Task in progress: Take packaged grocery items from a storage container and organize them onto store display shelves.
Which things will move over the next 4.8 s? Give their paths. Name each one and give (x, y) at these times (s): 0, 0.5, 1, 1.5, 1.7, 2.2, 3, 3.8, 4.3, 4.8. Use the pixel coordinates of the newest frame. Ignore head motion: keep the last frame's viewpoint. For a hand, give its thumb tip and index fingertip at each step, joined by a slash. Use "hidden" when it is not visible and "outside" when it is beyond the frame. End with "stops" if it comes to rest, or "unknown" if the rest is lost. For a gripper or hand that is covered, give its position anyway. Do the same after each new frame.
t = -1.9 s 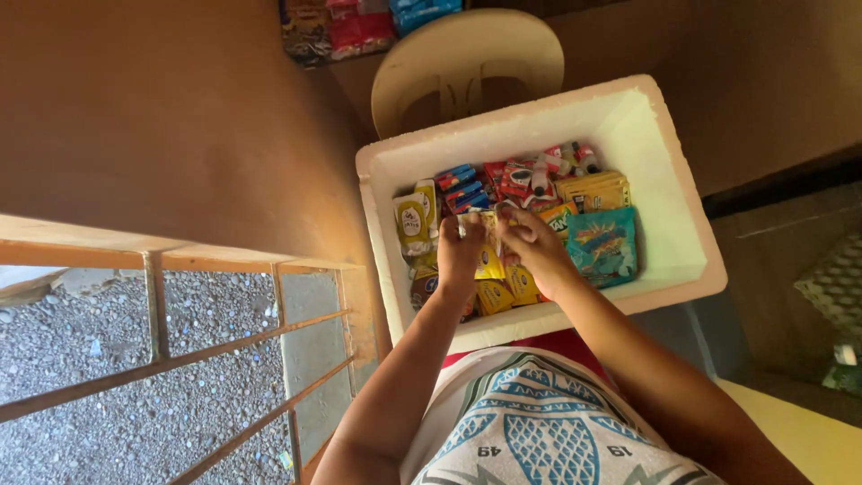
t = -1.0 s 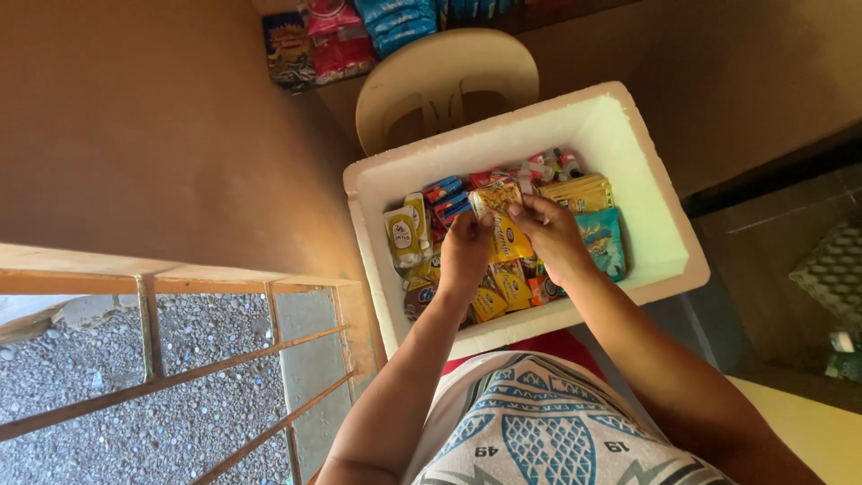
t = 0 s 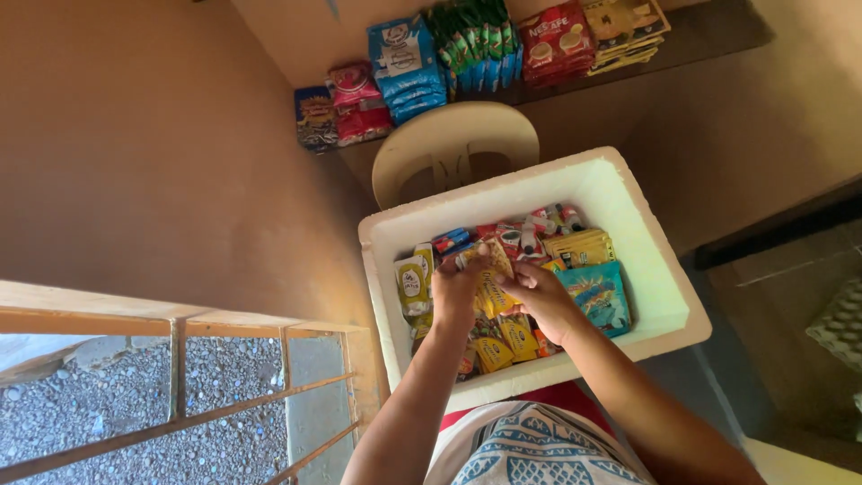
yellow seasoning sachet bunch with golden food picture: (490, 278) (517, 261) (545, 240) (653, 117) outside outside outside outside hidden hidden
left hand: (486, 249)/(487, 248) (509, 271)/(508, 272) (535, 250)/(535, 243) (642, 119)/(628, 114) (684, 11)/(677, 5) outside outside outside outside (511, 220)/(508, 217)
right hand: (500, 277)/(496, 274) (530, 261)/(523, 260) (563, 247)/(551, 244) (673, 131)/(659, 127) (731, 13)/(718, 9) outside outside outside outside (537, 229)/(533, 231)

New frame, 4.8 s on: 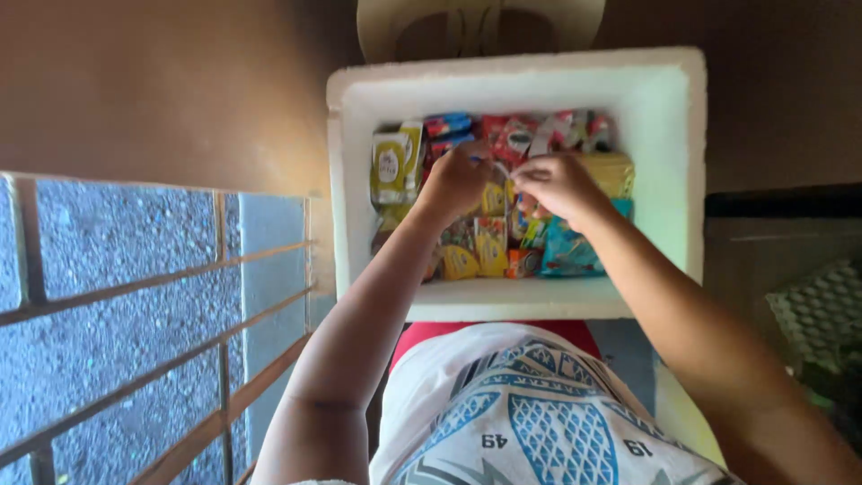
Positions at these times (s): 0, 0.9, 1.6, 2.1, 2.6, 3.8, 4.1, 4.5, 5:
yellow seasoning sachet bunch with green food picture: (458, 253) (478, 242) (469, 223) (475, 217) (473, 217) (472, 232) (477, 225) (488, 199) outside
yellow seasoning sachet bunch with red-orange food picture: (490, 247) (490, 247) (491, 215) (497, 213) (517, 211) (517, 230) (516, 224) (545, 213) outside
left hand: (492, 164)/(491, 155) (451, 222)/(450, 205) (457, 214)/(453, 197) (467, 202)/(473, 198) (459, 213)/(467, 202) (473, 236)/(474, 216) (478, 225)/(478, 203) (499, 212)/(499, 183) outside
right hand: (522, 182)/(517, 181) (498, 221)/(512, 227) (492, 211)/(493, 205) (498, 203)/(495, 198) (521, 207)/(515, 196) (516, 237)/(509, 218) (516, 227)/(508, 207) (545, 214)/(542, 186) outside

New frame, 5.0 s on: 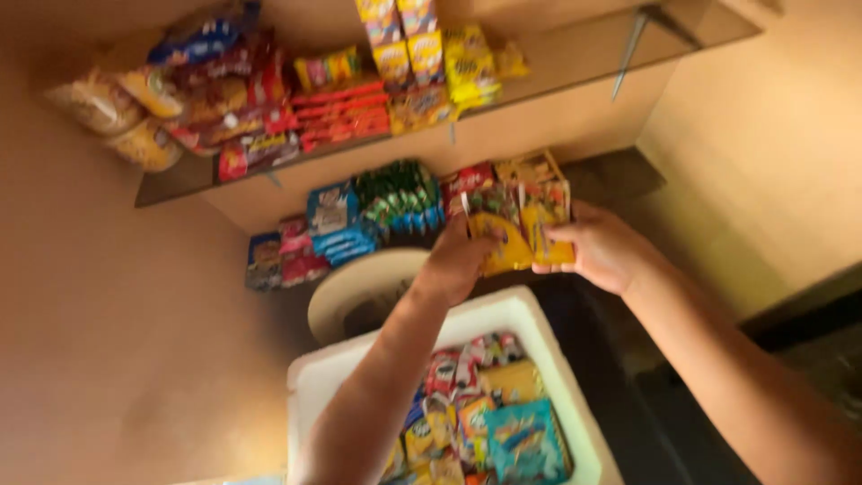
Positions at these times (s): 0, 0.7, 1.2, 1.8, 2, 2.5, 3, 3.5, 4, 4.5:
yellow seasoning sachet bunch with green food picture: (497, 232) (496, 95) (480, 66) (488, 57) (485, 64) (488, 79) (489, 68) (483, 55) (500, 53) hidden
yellow seasoning sachet bunch with red-orange food picture: (548, 224) (532, 52) (517, 68) hidden hidden hidden hidden (539, 50) (539, 50) hidden
left hand: (502, 232)/(498, 219) (502, 102)/(497, 88) (483, 69)/(473, 56) (476, 50)/(462, 45) (473, 58)/(465, 57) (496, 103)/(473, 67) (493, 122)/(468, 70) (493, 120)/(472, 70) (499, 123)/(473, 84) unknown
right hand: (549, 232)/(530, 204) (525, 57)/(527, 47) (523, 74)/(537, 51) (494, 54)/(486, 45) (489, 62)/(485, 53) (487, 83)/(487, 76) (491, 75)/(486, 55) (497, 97)/(478, 61) (513, 125)/(513, 80) (469, 261)/(472, 250)

